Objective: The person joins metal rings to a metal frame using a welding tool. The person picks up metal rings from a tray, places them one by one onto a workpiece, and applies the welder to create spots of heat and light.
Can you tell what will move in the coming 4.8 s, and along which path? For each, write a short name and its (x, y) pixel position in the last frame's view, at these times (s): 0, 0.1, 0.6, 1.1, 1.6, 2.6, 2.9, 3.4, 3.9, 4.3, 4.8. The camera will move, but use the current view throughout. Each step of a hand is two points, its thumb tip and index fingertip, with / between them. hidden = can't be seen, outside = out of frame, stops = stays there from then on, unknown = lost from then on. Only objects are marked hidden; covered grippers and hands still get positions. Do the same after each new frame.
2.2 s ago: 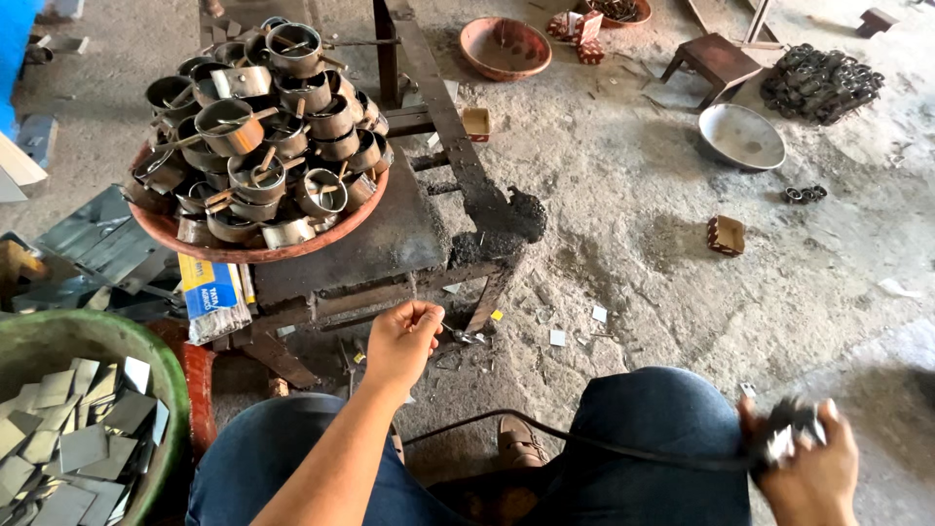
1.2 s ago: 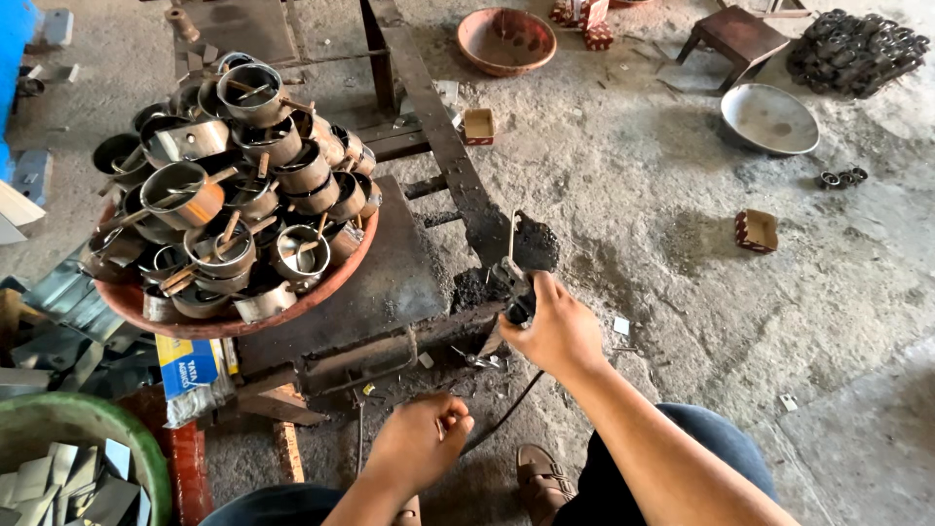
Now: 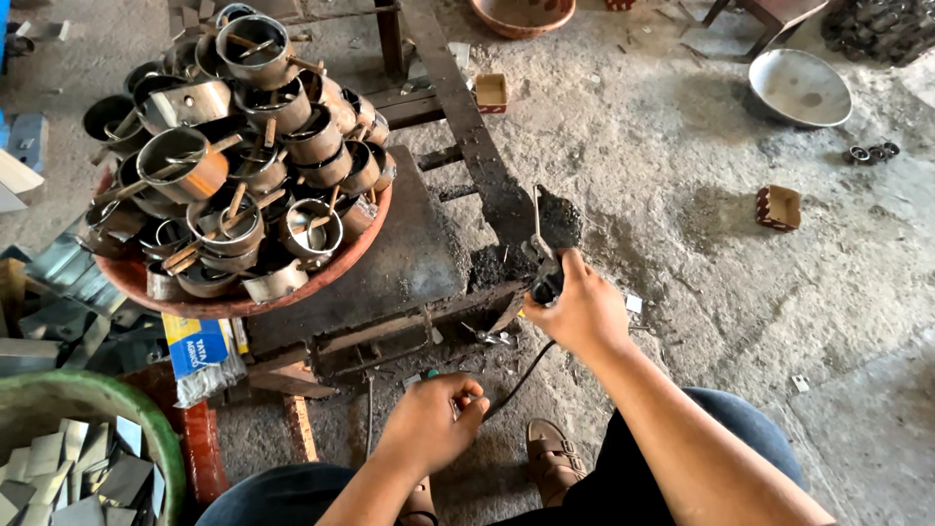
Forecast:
black welding electrode holder with rod: (545, 278) (542, 282) (549, 276) (567, 255) (555, 258) (614, 278) (603, 282) (580, 288) (507, 304) (507, 299) (535, 288)
left hand: (483, 406)/(474, 399) (483, 406)/(475, 400) (477, 419)/(469, 406) (463, 453)/(458, 421) (389, 463)/(379, 429) outside outside outside outside outside outside
right hand: (526, 302)/(561, 274) (526, 304)/(561, 277) (526, 305)/(567, 276) (541, 280)/(584, 259) (532, 276)/(566, 254) (576, 278)/(618, 275) (566, 283)/(605, 277) (545, 298)/(584, 282) (487, 334)/(522, 295) (488, 331)/(524, 299) (513, 323)/(550, 289)

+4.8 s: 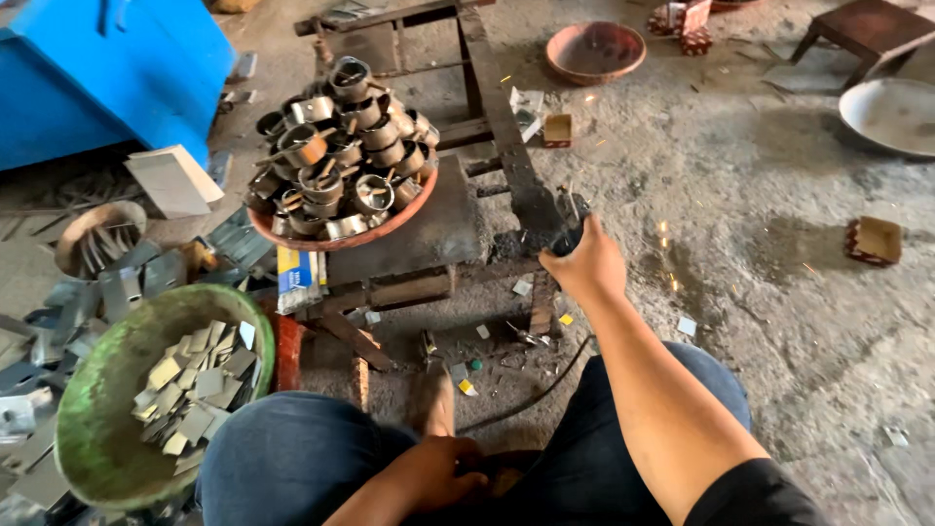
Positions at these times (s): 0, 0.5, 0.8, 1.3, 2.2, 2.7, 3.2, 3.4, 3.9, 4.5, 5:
black welding electrode holder with rod: (565, 234) (562, 250) (565, 255) (592, 240) (616, 228) (602, 231) (630, 223) (662, 237) (583, 246) (578, 237) (581, 231)
left hand: (479, 484)/(479, 466) (507, 479)/(511, 454) (523, 419)/(526, 391) (517, 392)/(522, 368) (517, 404)/(523, 378) stops
right hand: (545, 260)/(579, 237) (547, 270)/(576, 248) (546, 274)/(580, 252) (564, 262)/(592, 248) (583, 241)/(612, 234) (578, 242)/(604, 233) (595, 231)/(619, 228) (659, 206)/(667, 216) (566, 264)/(594, 248) (558, 262)/(586, 236) (559, 256)/(585, 233)

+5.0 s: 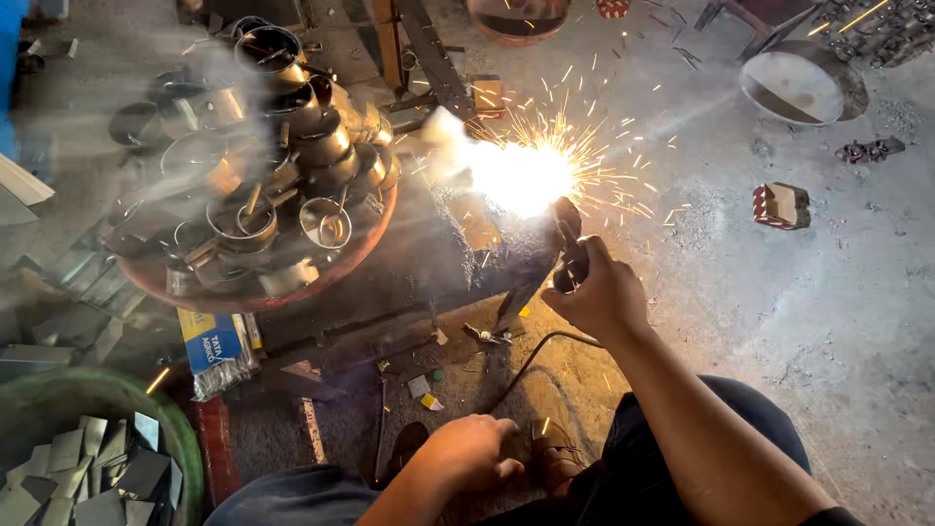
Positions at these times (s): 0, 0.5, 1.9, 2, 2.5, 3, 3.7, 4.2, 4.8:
black welding electrode holder with rod: (570, 260) (578, 257) (642, 269) (641, 270) (644, 273) (654, 276) (637, 287) (614, 301) hidden
dark metal ring with pin: (270, 56) (270, 56) (277, 92) (280, 92) (294, 92) (307, 92) (408, 277) (425, 262) (474, 246)
left hand: (517, 472)/(511, 429) (518, 474)/(513, 431) (310, 129)/(296, 119) (331, 122)/(303, 114) (325, 111)/(286, 96) (312, 125)/(308, 131) (395, 282)/(381, 276) (412, 277)/(402, 280) (435, 269)/(436, 259)
right hand: (548, 291)/(575, 261) (555, 288)/(583, 256) (626, 249)/(651, 248) (623, 251)/(650, 250) (625, 257)/(648, 257) (635, 260)/(660, 261) (614, 276)/(643, 261) (584, 307)/(610, 274) (466, 328)/(488, 294)

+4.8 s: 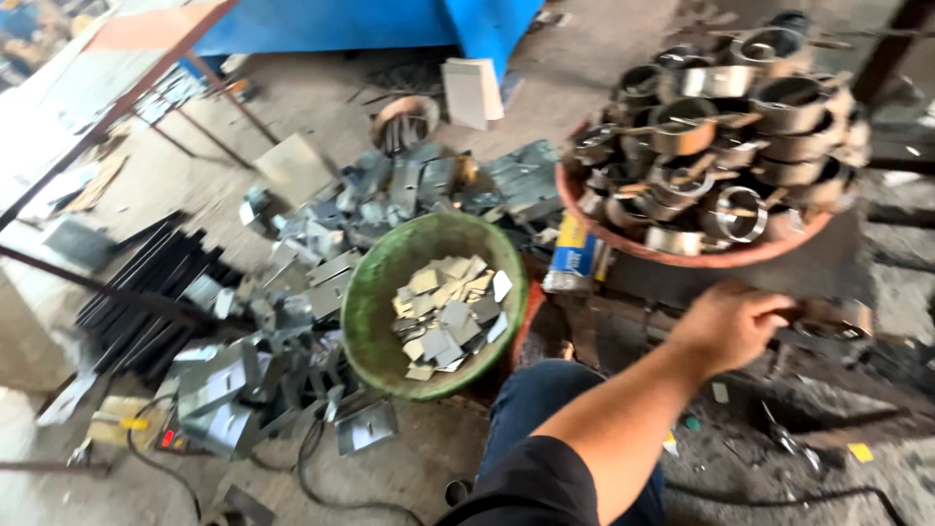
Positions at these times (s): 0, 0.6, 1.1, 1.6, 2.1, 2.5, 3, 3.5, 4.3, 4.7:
dark metal ring with pin: (830, 321) (786, 314) (751, 308) (755, 309) (754, 304) (754, 307) (758, 306) (777, 356) hidden hidden
left hand: (780, 317)/(787, 309) (776, 327)/(806, 311) (698, 304)/(712, 297) (704, 303)/(721, 296) (705, 304)/(722, 294) (704, 304)/(718, 295) (707, 308)/(707, 297) (799, 337)/(801, 336) (683, 166)/(672, 150) (721, 186)/(703, 178)
right hand: (807, 394)/(858, 379) (860, 423)/(913, 413) (910, 521)/outside (889, 517)/outside (887, 512)/outside (897, 514)/outside outside outside outside outside

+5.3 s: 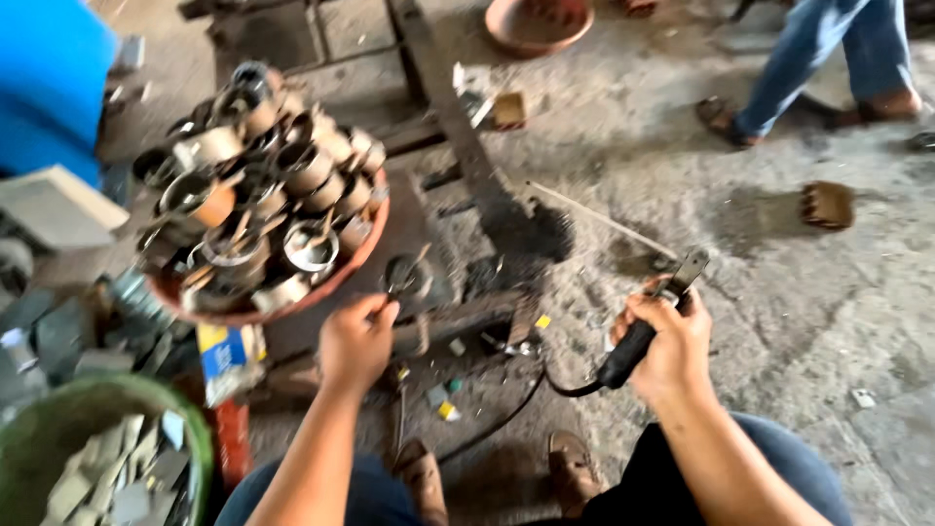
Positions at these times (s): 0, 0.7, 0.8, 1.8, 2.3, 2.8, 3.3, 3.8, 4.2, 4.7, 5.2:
black welding electrode holder with rod: (650, 321) (607, 342) (599, 347) (586, 340) (592, 329) (601, 333) (594, 331) (607, 323) (668, 308) (718, 303) (683, 300)
dark metal ring with pin: (408, 276) (435, 268) (433, 268) hidden hidden (432, 266) (427, 265) (430, 264) (434, 275) (613, 173) hidden
left hand: (393, 312)/(387, 310) (408, 292)/(402, 288) (409, 290)/(402, 278) (406, 290)/(406, 272) (406, 286)/(404, 273) (405, 290)/(398, 278) (405, 292)/(404, 278) (405, 289)/(400, 283) (410, 291)/(401, 288) (488, 182)/(478, 172) (232, 160)/(214, 149)
right hand: (636, 301)/(652, 282) (573, 361)/(604, 335) (568, 363)/(600, 342) (554, 362)/(586, 331) (557, 357)/(580, 326) (567, 350)/(592, 320) (563, 354)/(586, 320) (575, 337)/(598, 311) (655, 293)/(667, 273) (754, 276)/(742, 283) (704, 270)/(700, 285)

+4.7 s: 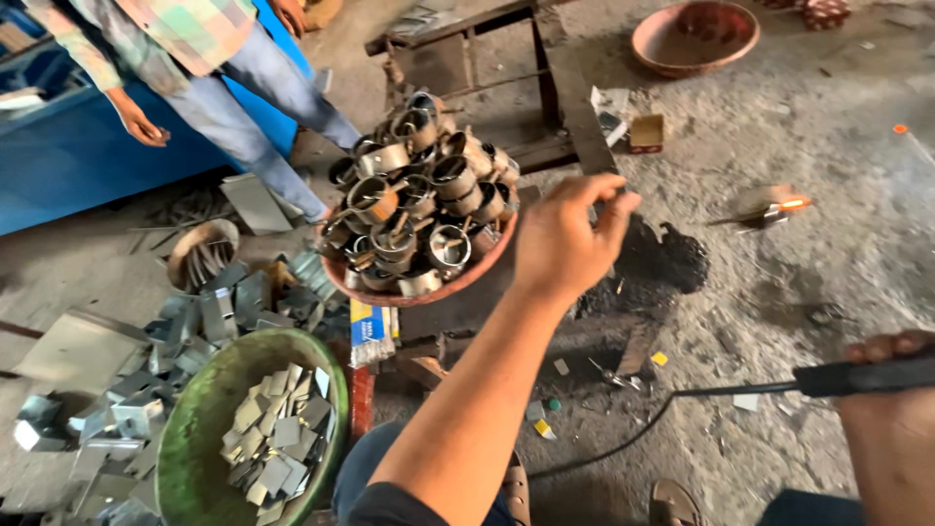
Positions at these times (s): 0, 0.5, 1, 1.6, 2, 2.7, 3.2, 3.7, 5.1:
black welding electrode holder with rod: (877, 376) (827, 364) (840, 376) (815, 376) (797, 379) (722, 378) (705, 391) (703, 393) (749, 375)
dark metal ring with pin: (763, 210) hidden hidden (893, 271) stops
shiny metal ring with pin: (383, 159) (389, 157) (394, 156) (546, 300) (549, 294) (558, 277) stops
left hand: (623, 205)/(613, 194) (392, 163)/(379, 152) (379, 175)/(385, 168) (526, 308)/(533, 301) (534, 297)/(532, 294) (525, 289)/(523, 281) (523, 287)/(526, 273) stops
right hand: (934, 352)/(914, 358) (862, 334)/(854, 351) (856, 340)/(855, 346) (823, 351)/(830, 333) (796, 356)/(805, 335) (679, 388)/(718, 373) (669, 400)/(708, 384) (663, 401)/(707, 385) (718, 366)/(745, 346)

